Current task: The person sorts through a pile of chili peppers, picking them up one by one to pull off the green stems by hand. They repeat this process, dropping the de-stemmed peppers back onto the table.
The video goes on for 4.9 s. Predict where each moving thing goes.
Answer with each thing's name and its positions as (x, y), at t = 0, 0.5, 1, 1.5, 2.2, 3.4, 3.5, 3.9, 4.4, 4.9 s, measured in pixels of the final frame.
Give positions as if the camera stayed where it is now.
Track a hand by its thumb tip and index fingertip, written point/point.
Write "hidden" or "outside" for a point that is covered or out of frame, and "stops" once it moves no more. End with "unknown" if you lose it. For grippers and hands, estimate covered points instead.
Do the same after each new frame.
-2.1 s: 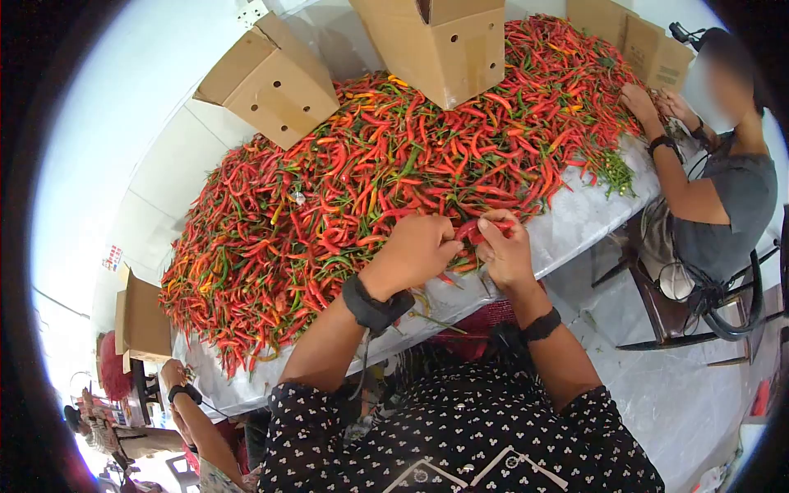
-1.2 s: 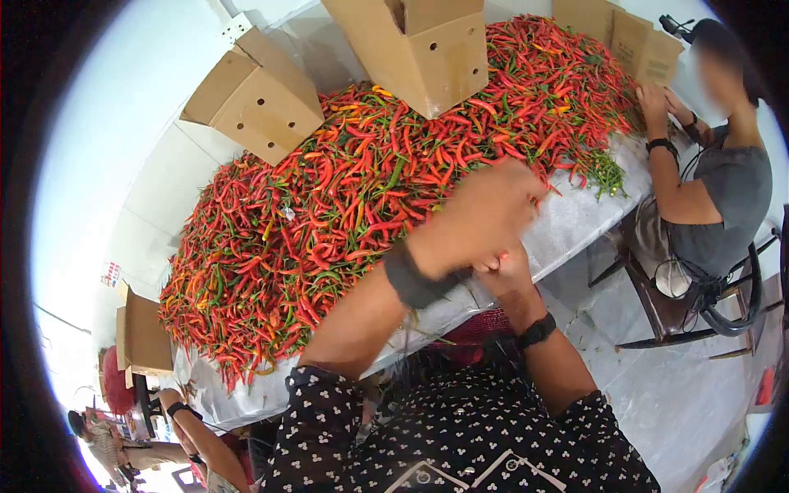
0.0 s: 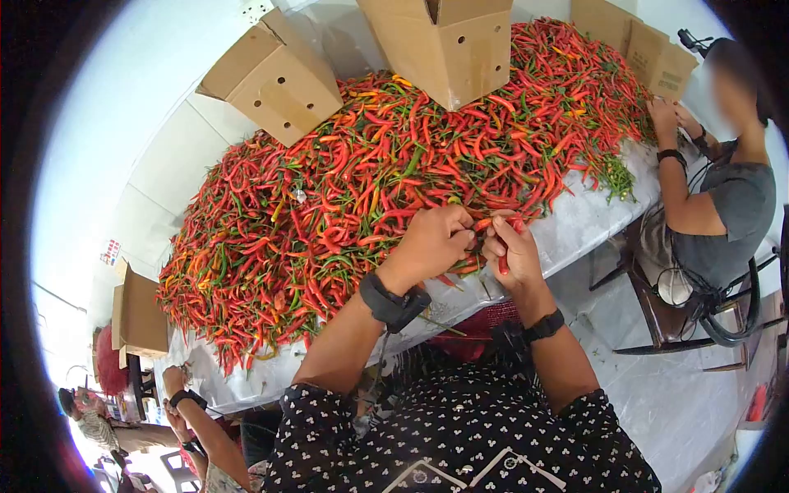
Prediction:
bunch of red chili peppers: (505, 240) (507, 239) (508, 238) (510, 244) (483, 239) (482, 255) (478, 263) (487, 269) (490, 259) (473, 265)
left hand: (467, 234)/(470, 231) (458, 214)/(455, 210) (464, 173)/(472, 162) (446, 177)/(447, 171) (450, 225)/(449, 227) (428, 264)/(425, 264) (423, 258)/(421, 258) (477, 206)/(477, 194) (439, 211)/(426, 204) (402, 214)/(396, 201)
right hand: (500, 217)/(499, 217) (498, 220)/(498, 214) (518, 211)/(507, 218) (519, 212)/(509, 221) (462, 220)/(460, 220) (457, 252)/(464, 252) (451, 257)/(458, 259) (486, 233)/(484, 238) (495, 231)/(489, 239) (471, 240)/(463, 247)

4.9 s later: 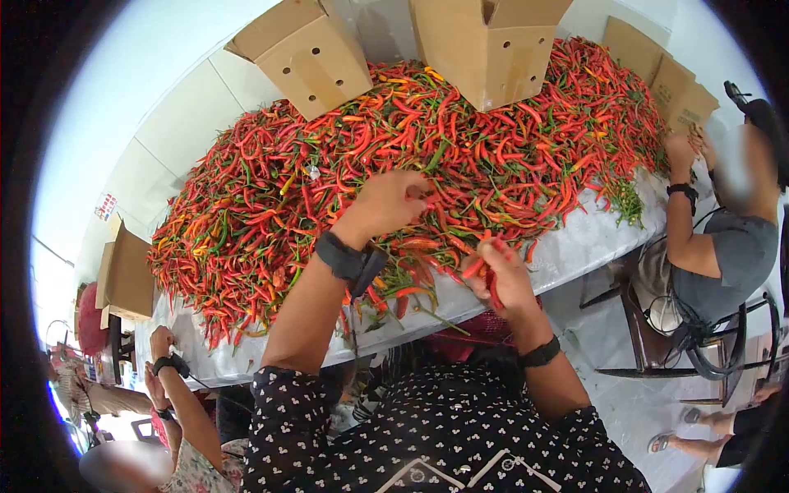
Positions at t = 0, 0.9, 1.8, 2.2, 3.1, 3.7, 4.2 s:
bunch of red chili peppers: (489, 266) (522, 237) (489, 257) (486, 258) (494, 256) stops
left hand: (423, 206)/(418, 192) (349, 214)/(351, 187) (383, 213)/(386, 204) (406, 224)/(410, 236) (554, 335)/(571, 313) (429, 228)/(433, 216) (397, 215)/(400, 208)
right hand: (490, 241)/(481, 247) (521, 207)/(515, 215) (484, 238)/(481, 241) (478, 239)/(476, 243) (495, 229)/(486, 237) (499, 237)/(494, 232) (498, 235)/(492, 236)

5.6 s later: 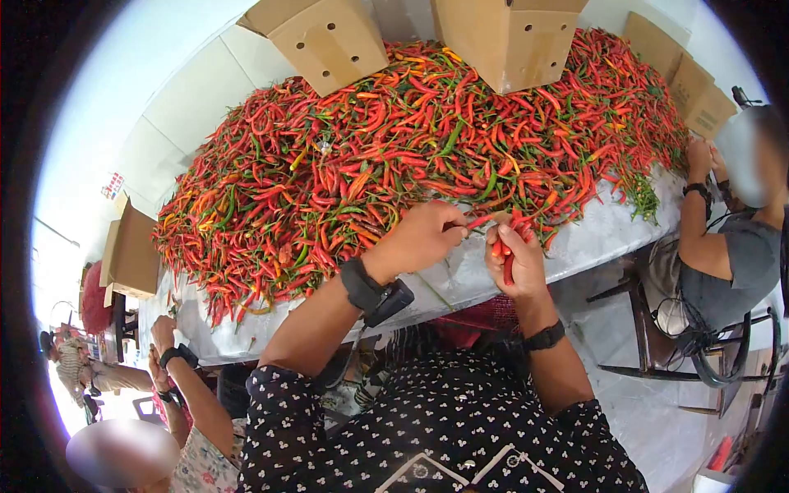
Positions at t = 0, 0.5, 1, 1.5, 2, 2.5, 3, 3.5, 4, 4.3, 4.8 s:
red chili pepper: hidden hidden hidden hidden hidden (490, 165) (501, 224) (502, 234) hidden hidden hidden
left hand: (463, 232)/(461, 231) (434, 197)/(433, 188) (521, 231)/(564, 215) (426, 154)/(434, 146) (482, 180)/(481, 173) (476, 186)/(482, 199) (483, 234)/(476, 249) (488, 251)/(482, 248) (579, 339)/(596, 325) (515, 193)/(518, 186) (463, 199)/(462, 201)
right hand: (505, 226)/(498, 217) (506, 225)/(502, 219) (490, 251)/(485, 251) (499, 240)/(493, 241) (503, 235)/(498, 238) (508, 227)/(502, 224) (505, 225)/(500, 222) (512, 226)/(504, 230) (522, 216)/(509, 229) (530, 221)/(519, 228) (524, 218)/(515, 217)

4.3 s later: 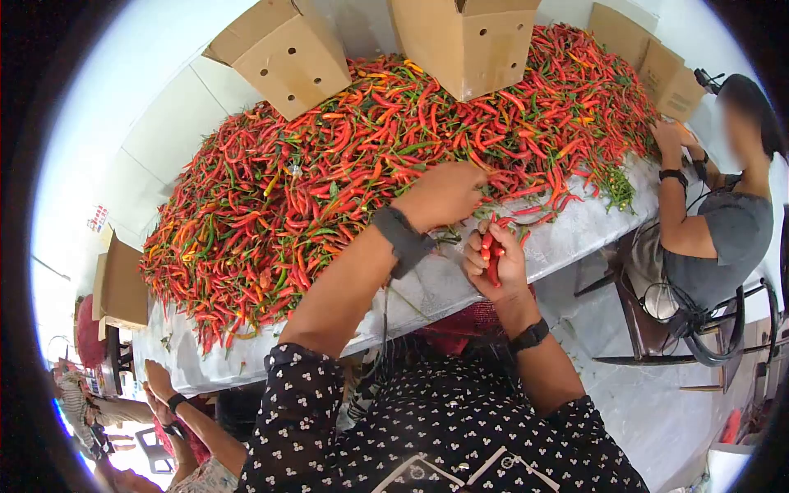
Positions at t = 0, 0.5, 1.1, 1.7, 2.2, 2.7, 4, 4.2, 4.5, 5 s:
bunch of red chili peppers: (492, 251) (488, 252) (482, 251) outside hidden hidden hidden hidden hidden hidden
orange-red chili pepper: hidden (453, 187) (472, 229) hidden hidden hidden hidden hidden hidden hidden
left hand: (481, 200)/(483, 192) (430, 210)/(429, 213) (451, 251)/(453, 244) (440, 228)/(439, 230) (425, 216)/(432, 223) (440, 187)/(449, 183) (430, 189)/(435, 189) (426, 187)/(427, 191) (427, 186)/(424, 189) (443, 197)/(441, 199)
right hand: (497, 226)/(487, 234) (491, 223)/(483, 223) (479, 227)/(473, 233) outside (514, 84)/(518, 81) (485, 167)/(493, 167) (448, 211)/(447, 210) (443, 230)/(441, 230) (460, 231)/(462, 233) (452, 206)/(450, 208)

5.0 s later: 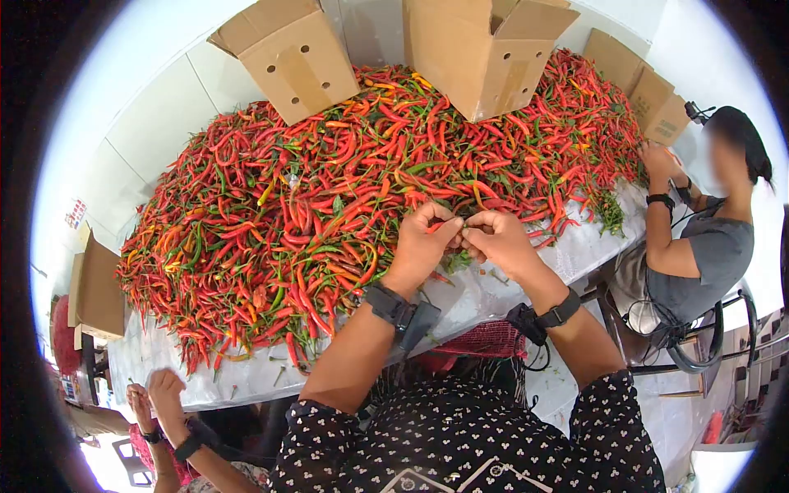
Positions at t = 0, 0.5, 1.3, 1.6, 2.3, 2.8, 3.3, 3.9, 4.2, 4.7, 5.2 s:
curved red chili pepper: hidden hidden hidden hidden hidden (503, 167) (453, 220) (455, 224) hidden hidden hidden
left hand: (458, 221)/(455, 223) (455, 217)/(452, 222) (455, 218)/(448, 229) (455, 218)/(448, 223) (448, 212)/(446, 217) (453, 213)/(454, 216) (452, 214)/(451, 215) (452, 214)/(454, 217) (444, 207)/(445, 211) (455, 216)/(453, 216) (461, 222)/(458, 224)
right hand: (465, 230)/(462, 231) (469, 232)/(464, 233) (466, 238)/(465, 234) (470, 236)/(466, 236) (557, 187)/(558, 180) (518, 184)/(511, 193) (469, 226)/(471, 233) (477, 232)/(473, 228) (540, 236)/(538, 237) (476, 237)/(478, 229) (482, 236)/(481, 234)

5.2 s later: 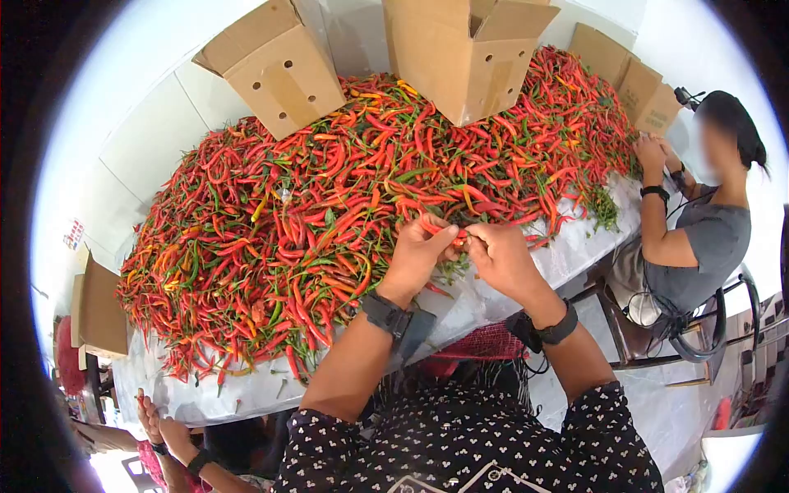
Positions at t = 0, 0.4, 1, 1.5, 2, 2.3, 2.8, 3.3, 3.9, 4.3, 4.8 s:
red chili pepper: hidden hidden hidden (528, 209) (458, 216) (456, 223) (449, 226) hidden hidden hidden hidden
long red chili pepper: hidden hidden hidden hidden hidden hidden hidden (502, 226) (497, 221) (457, 216) (448, 227)
left hand: (452, 228)/(449, 230) (452, 229)/(450, 228) (442, 220)/(443, 219) (434, 213)/(443, 222) (446, 221)/(447, 221) (450, 225)/(444, 224) (454, 230)/(455, 231) (451, 231)/(453, 232) (428, 217)/(433, 212) (450, 224)/(454, 221) (448, 224)/(455, 236)
right hand: (473, 241)/(472, 239) (477, 237)/(469, 242) (575, 213)/(580, 216) (531, 198)/(529, 203) (468, 217)/(459, 217) (472, 222)/(473, 215) (469, 219)/(467, 226) (536, 234)/(530, 241) (519, 234)/(522, 225) (479, 243)/(483, 249) (469, 259)/(474, 261)

